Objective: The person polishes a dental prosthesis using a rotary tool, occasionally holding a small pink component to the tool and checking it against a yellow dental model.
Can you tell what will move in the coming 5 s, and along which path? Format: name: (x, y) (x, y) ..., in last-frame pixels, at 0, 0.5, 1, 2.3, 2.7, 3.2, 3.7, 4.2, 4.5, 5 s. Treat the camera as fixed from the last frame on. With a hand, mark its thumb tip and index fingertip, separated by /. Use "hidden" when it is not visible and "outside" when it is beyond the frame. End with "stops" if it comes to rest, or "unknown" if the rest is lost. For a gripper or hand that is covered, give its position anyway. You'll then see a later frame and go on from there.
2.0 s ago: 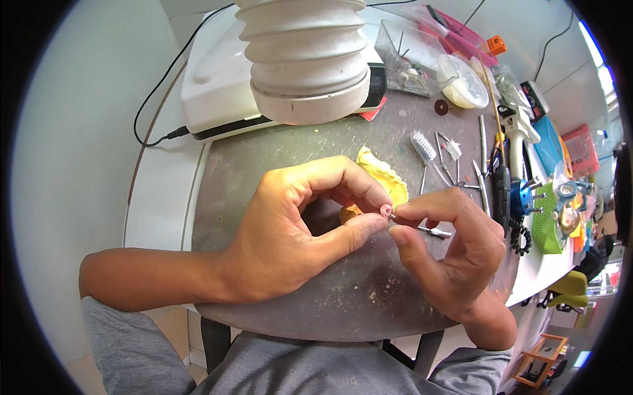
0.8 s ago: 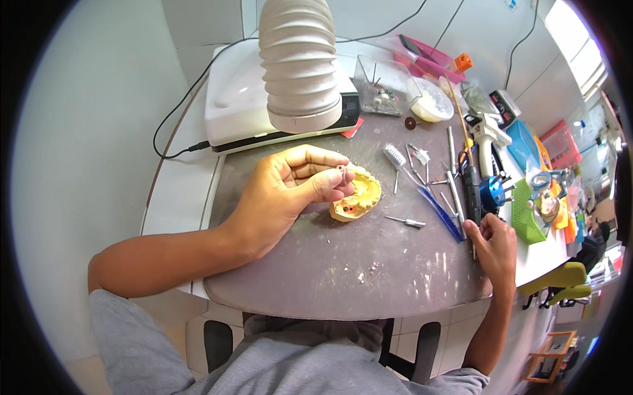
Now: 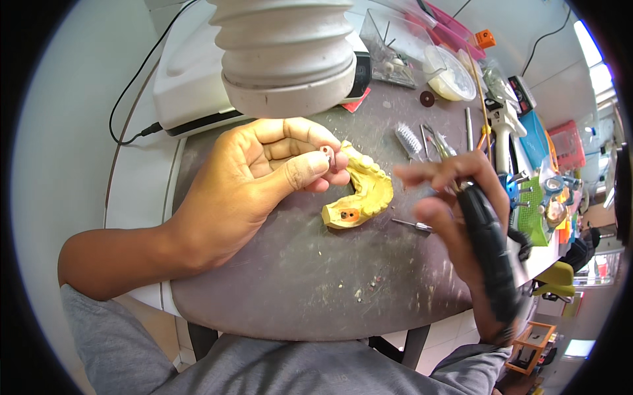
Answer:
small pink dental prosthesis: (327, 155) (335, 158) (327, 158) (333, 178) hidden hidden hidden hidden hidden hidden
black and silver rotary handpiece: (485, 237) (420, 210) (440, 233) (412, 233) (401, 254) (437, 246) (416, 228) stops
yellow dental model: (368, 192) (385, 157) (359, 151) stops
tiny dark screw: hidden hidden hidden (342, 176) (340, 208) (342, 204) (345, 199) stops
left hand: (329, 159)/(336, 148) (325, 163)/(332, 144) (327, 159)/(335, 144) (328, 192)/(333, 151) (323, 177)/(325, 148) (334, 171)/(337, 137) (325, 169)/(344, 152) stops
right hand: (420, 211)/(442, 183) (379, 181)/(421, 155) (376, 208)/(389, 129) (354, 186)/(376, 157) (356, 211)/(359, 193) (372, 225)/(384, 178) (356, 210)/(395, 170) (355, 203)/(390, 172) (357, 205)/(389, 174) (360, 206)/(388, 174)

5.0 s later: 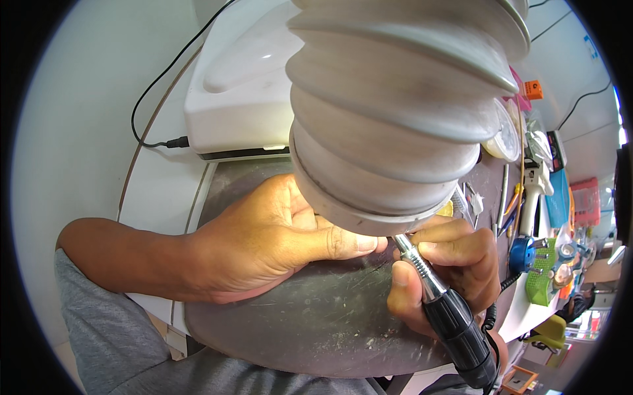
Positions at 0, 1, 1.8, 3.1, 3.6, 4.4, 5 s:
left hand: (373, 240)/(392, 200) (374, 239)/(393, 204) (372, 245)/(392, 205) (369, 238)/(386, 203) (369, 239)/(386, 203) (369, 249)/(383, 195) (366, 247)/(383, 190)
right hand: (395, 272)/(432, 250) (389, 275)/(429, 251) (387, 281)/(426, 251) (387, 278)/(425, 246) (394, 273)/(429, 246) (392, 290)/(434, 253) (380, 291)/(419, 259)

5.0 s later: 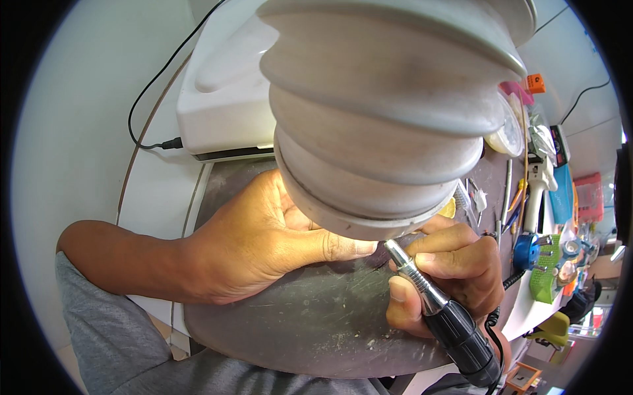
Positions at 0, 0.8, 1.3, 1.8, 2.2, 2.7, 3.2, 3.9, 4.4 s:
right hand: (380, 292)/(419, 260) (384, 288)/(431, 251) (389, 293)/(442, 252) (387, 295)/(440, 253) (380, 292)/(425, 259) (382, 287)/(433, 253) (386, 287)/(432, 254) (381, 291)/(425, 257) (395, 283)/(436, 251)

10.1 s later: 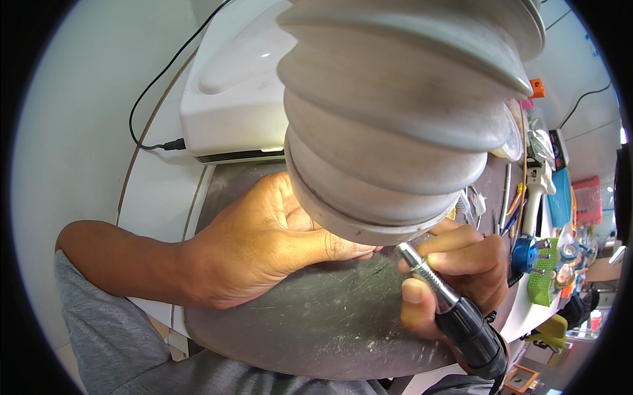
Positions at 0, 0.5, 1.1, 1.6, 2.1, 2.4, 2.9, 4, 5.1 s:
black and silver rotary handpiece: (462, 320) (459, 318) (450, 330) (458, 321) (457, 318) (459, 318) (461, 315) (462, 314) (467, 310)
left hand: (368, 245)/(381, 192) (368, 245)/(380, 194) (378, 255)/(382, 200) (378, 254)/(390, 216) (377, 248)/(390, 216) (379, 247)/(390, 215) (376, 246)/(388, 213) (371, 252)/(387, 216) (369, 248)/(386, 203)
right hand: (401, 290)/(441, 256) (386, 297)/(434, 255) (393, 308)/(437, 266) (389, 291)/(436, 262) (387, 289)/(431, 259) (395, 293)/(432, 260) (394, 288)/(432, 259) (398, 290)/(435, 257) (402, 288)/(440, 254)

